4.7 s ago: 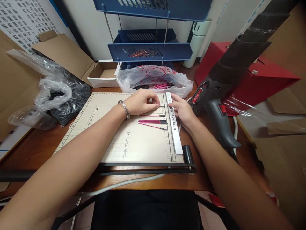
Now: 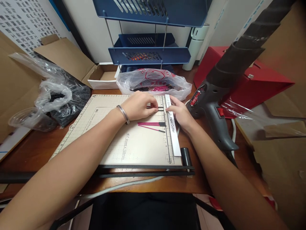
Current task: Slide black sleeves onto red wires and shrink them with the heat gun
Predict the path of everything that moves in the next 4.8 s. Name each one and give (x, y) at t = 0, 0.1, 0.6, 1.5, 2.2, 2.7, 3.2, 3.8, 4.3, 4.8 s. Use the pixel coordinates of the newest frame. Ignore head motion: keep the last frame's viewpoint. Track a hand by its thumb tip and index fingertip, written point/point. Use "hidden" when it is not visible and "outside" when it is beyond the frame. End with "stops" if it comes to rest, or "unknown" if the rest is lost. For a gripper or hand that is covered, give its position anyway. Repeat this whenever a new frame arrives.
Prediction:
red wire with black sleeve: (152, 123) (152, 123) (152, 123) (152, 123) (155, 118) (156, 113) stops
left hand: (156, 109)/(155, 110) (156, 108)/(155, 110) (156, 108)/(155, 110) (159, 113)/(156, 114) (156, 117)/(155, 119) (154, 111)/(154, 113) stops

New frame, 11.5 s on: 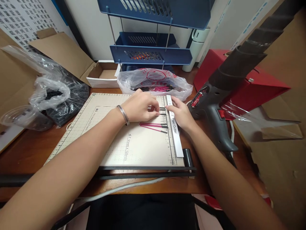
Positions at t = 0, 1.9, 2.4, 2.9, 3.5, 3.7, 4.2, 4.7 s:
right hand: (165, 107)/(163, 97) (163, 106)/(166, 92) (163, 107)/(166, 93) (166, 109)/(164, 94) (167, 109)/(170, 94) (168, 111)/(165, 97) stops

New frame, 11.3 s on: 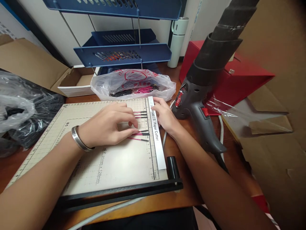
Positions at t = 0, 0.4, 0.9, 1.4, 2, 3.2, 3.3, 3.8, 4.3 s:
red wire with black sleeve: (138, 132) (137, 128) (137, 124) (139, 122) (140, 121) stops
left hand: (139, 129)/(136, 131) (136, 127)/(135, 131) (135, 123)/(135, 125) (137, 122)/(136, 124) (138, 120)/(137, 122) (138, 119)/(137, 122) stops
right hand: (150, 104)/(149, 99) (150, 108)/(149, 99) (146, 122)/(144, 98) (146, 123)/(143, 99) (146, 122)/(143, 100) (149, 117)/(143, 101) (149, 117)/(143, 102) (148, 120)/(143, 100) (148, 120)/(144, 101)

